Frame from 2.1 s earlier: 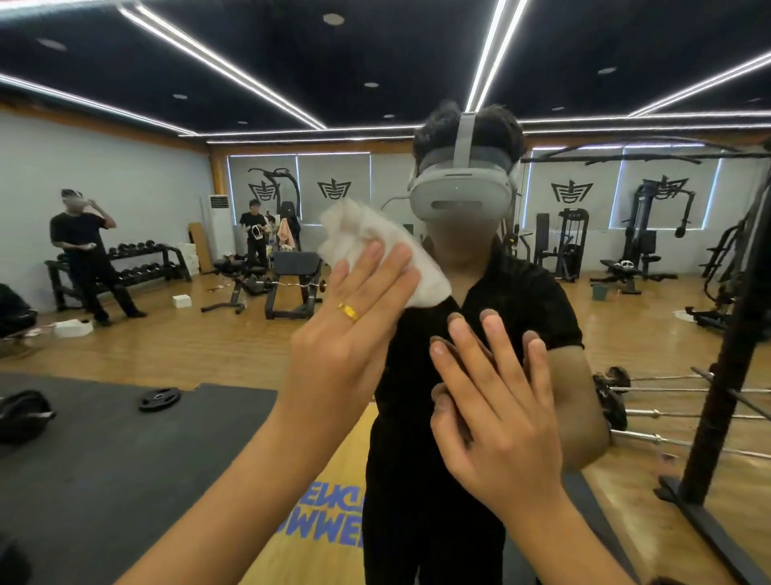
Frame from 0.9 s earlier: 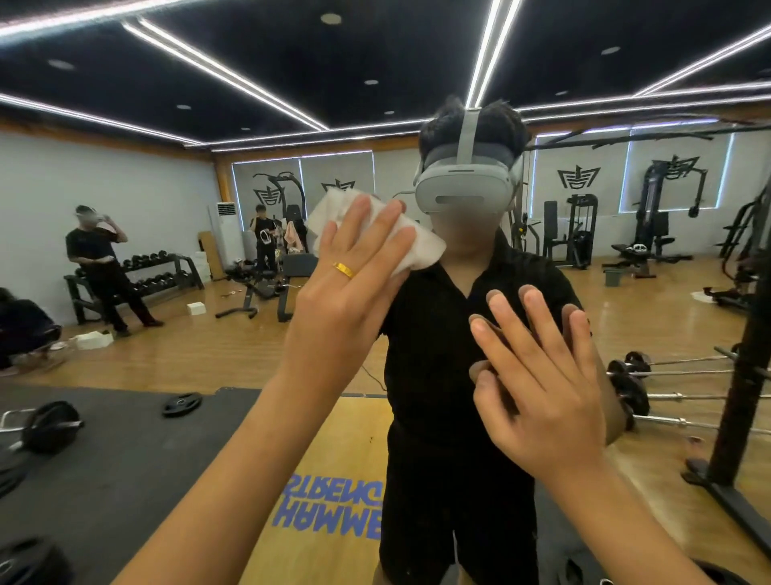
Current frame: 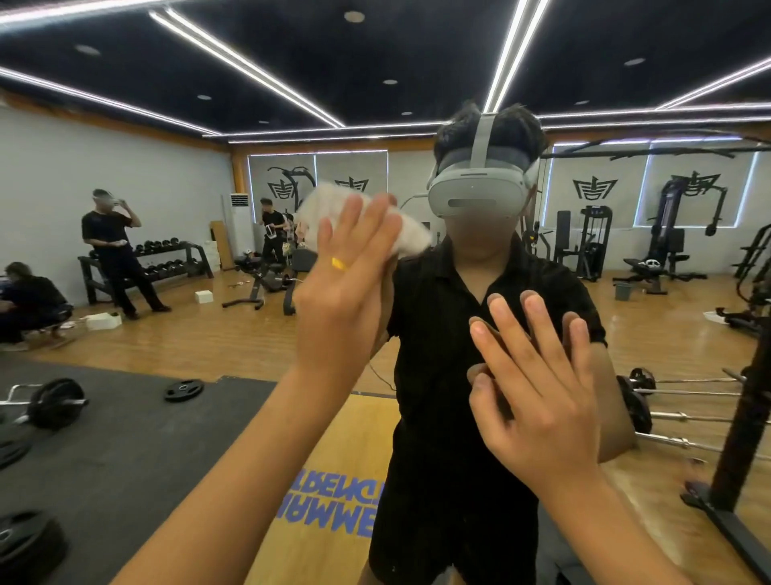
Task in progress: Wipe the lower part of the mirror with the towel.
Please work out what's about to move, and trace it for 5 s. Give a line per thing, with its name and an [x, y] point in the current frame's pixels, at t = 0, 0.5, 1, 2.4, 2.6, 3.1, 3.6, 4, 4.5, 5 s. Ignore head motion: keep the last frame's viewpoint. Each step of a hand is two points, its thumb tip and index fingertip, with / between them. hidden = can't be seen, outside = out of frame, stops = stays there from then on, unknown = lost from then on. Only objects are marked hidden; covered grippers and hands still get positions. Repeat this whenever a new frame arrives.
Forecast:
white folded towel: [359, 222] [359, 281] [308, 194] [234, 193] [240, 226] [228, 262] [227, 259] [184, 232] [170, 249] [126, 148]
left hand: [383, 262]/[379, 225] [368, 320]/[373, 282] [332, 221]/[312, 172] [254, 238]/[239, 193] [258, 266]/[246, 225] [243, 308]/[233, 265] [240, 306]/[226, 262] [204, 277]/[185, 234] [181, 296]/[170, 252] [158, 191]/[139, 144]
right hand: [487, 364]/[481, 318] [488, 362]/[480, 318] [488, 364]/[481, 318] [343, 403]/[334, 366] [341, 403]/[334, 367] [340, 401]/[333, 366] [325, 396]/[317, 361] [260, 352]/[261, 307] [257, 349]/[255, 305] [259, 349]/[262, 309]

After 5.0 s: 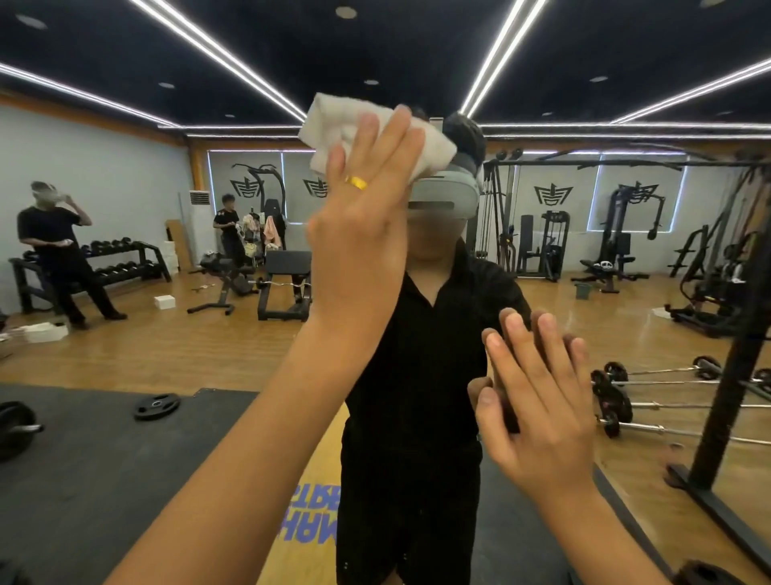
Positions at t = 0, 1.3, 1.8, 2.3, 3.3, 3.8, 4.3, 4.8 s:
white folded towel: [373, 139] [272, 204] [256, 168] [265, 240] [163, 363] [131, 254] [162, 260] [142, 223]
left hand: [396, 192]/[396, 135] [291, 247]/[284, 190] [284, 210]/[273, 150] [285, 283]/[281, 235] [166, 402]/[179, 367] [154, 283]/[135, 238] [183, 308]/[173, 264] [171, 264]/[158, 217]
right hand: [494, 375]/[496, 329] [346, 415]/[330, 369] [346, 411]/[331, 370] [350, 410]/[331, 369] [262, 423]/[239, 374] [244, 411]/[234, 368] stops

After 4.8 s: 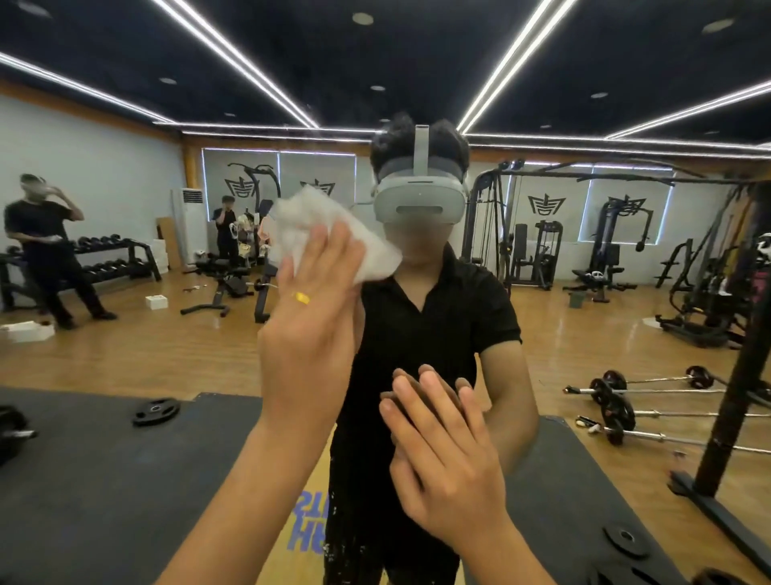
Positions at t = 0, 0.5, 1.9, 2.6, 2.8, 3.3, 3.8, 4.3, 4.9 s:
white folded towel: [329, 239] [280, 181] [231, 212] [219, 205] [216, 201] [165, 285] [144, 250] [70, 200] [94, 163]
left hand: [350, 281]/[349, 233] [300, 220]/[294, 169] [239, 265]/[246, 219] [230, 253]/[226, 200] [223, 258]/[222, 205] [181, 332]/[163, 285] [160, 302]/[152, 257] [94, 253]/[88, 205] [127, 220]/[108, 161]
right hand: [405, 434]/[389, 390] [403, 433]/[390, 391] [332, 409]/[327, 362] [333, 403]/[327, 362] [333, 402]/[327, 359] [253, 398]/[246, 358] [249, 397]/[243, 358] [252, 395]/[246, 361] [253, 396]/[240, 354]

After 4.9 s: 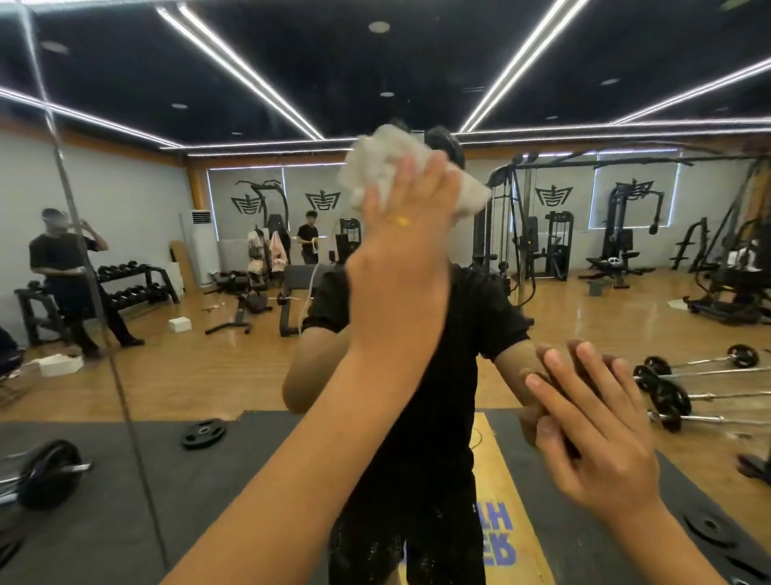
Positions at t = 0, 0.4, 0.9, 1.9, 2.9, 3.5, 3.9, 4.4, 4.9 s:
white folded towel: [411, 177] [322, 145] [282, 194] [179, 173] [150, 227] [213, 331] [249, 295] [268, 262] [306, 359]
left hand: [428, 233]/[435, 173] [336, 181]/[318, 127] [309, 229]/[281, 178] [200, 208]/[175, 157] [180, 275]/[161, 233] [239, 382]/[227, 344] [276, 345]/[260, 301] [294, 311]/[288, 269] [306, 410]/[320, 354]
right hand: [547, 405]/[531, 363] [544, 406]/[530, 372] [549, 404]/[530, 369] [408, 422]/[395, 387] [407, 425]/[395, 391] [408, 423]/[396, 387] [410, 421]/[395, 385] [409, 422]/[394, 386] [381, 433]/[368, 388]

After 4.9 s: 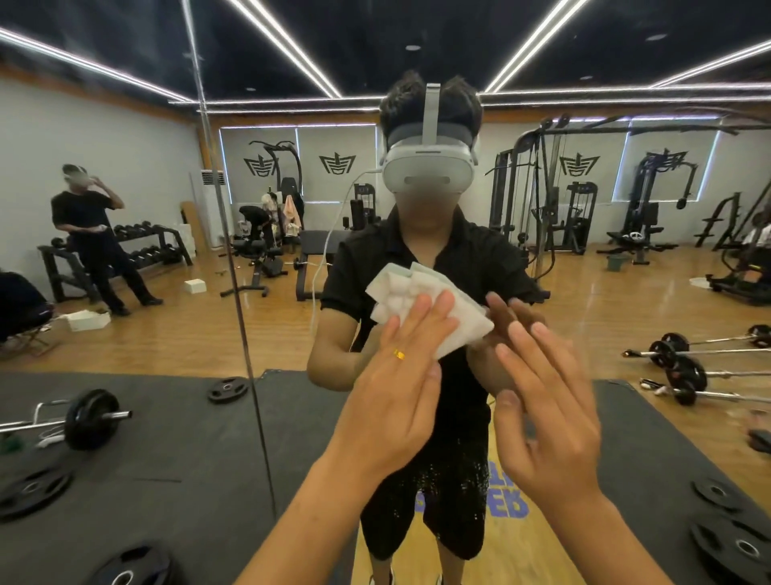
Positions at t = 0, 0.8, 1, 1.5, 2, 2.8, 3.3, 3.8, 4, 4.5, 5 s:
white folded towel: [428, 309] [407, 298] [414, 295] [447, 276] [433, 292] [486, 317] [489, 313] [506, 321] [566, 242] [552, 256] [660, 232]
left hand: [427, 357]/[442, 304] [385, 418]/[383, 373] [384, 418]/[384, 375] [384, 419]/[386, 376] [384, 423]/[385, 378] [384, 422]/[385, 380] [383, 423]/[385, 380] [384, 425]/[385, 382] [384, 423]/[385, 381] [381, 418]/[382, 377] [517, 414]/[529, 365]
right hand: [503, 380]/[493, 338] [416, 316]/[413, 273] [436, 307]/[420, 281] [449, 299]/[451, 265] [438, 307]/[436, 280] [492, 328]/[495, 301] [473, 336]/[487, 296] [506, 350]/[503, 311] [569, 275]/[583, 227] [546, 282]/[557, 243] [664, 265]/[672, 224]

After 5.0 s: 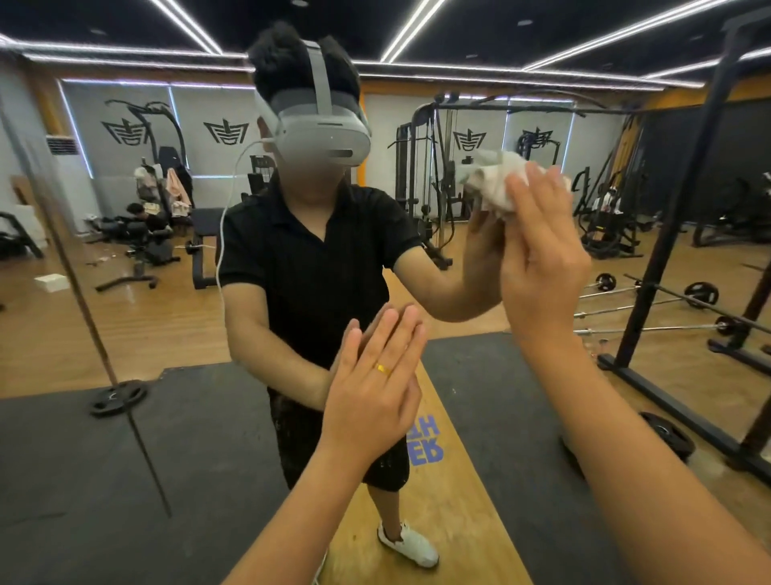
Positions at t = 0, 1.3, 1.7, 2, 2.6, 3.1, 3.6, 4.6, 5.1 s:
white folded towel: [508, 183] [542, 204] [550, 217] [501, 280] [567, 264] [586, 258] [582, 289] [626, 259] [638, 265]
left hand: [408, 362]/[414, 315] [404, 363]/[407, 322] [407, 361]/[410, 321] [406, 361]/[410, 321] [413, 367]/[416, 326] [491, 360]/[496, 320] [489, 361]/[491, 321] [488, 364]/[496, 323] [489, 360]/[498, 321]
right hand: [513, 213]/[517, 176] [552, 227]/[556, 197] [562, 235]/[562, 210] [515, 300]/[509, 275] [574, 286]/[568, 261] [593, 275]/[590, 251] [593, 308]/[586, 285] [629, 282]/[635, 255] [633, 288]/[642, 262]

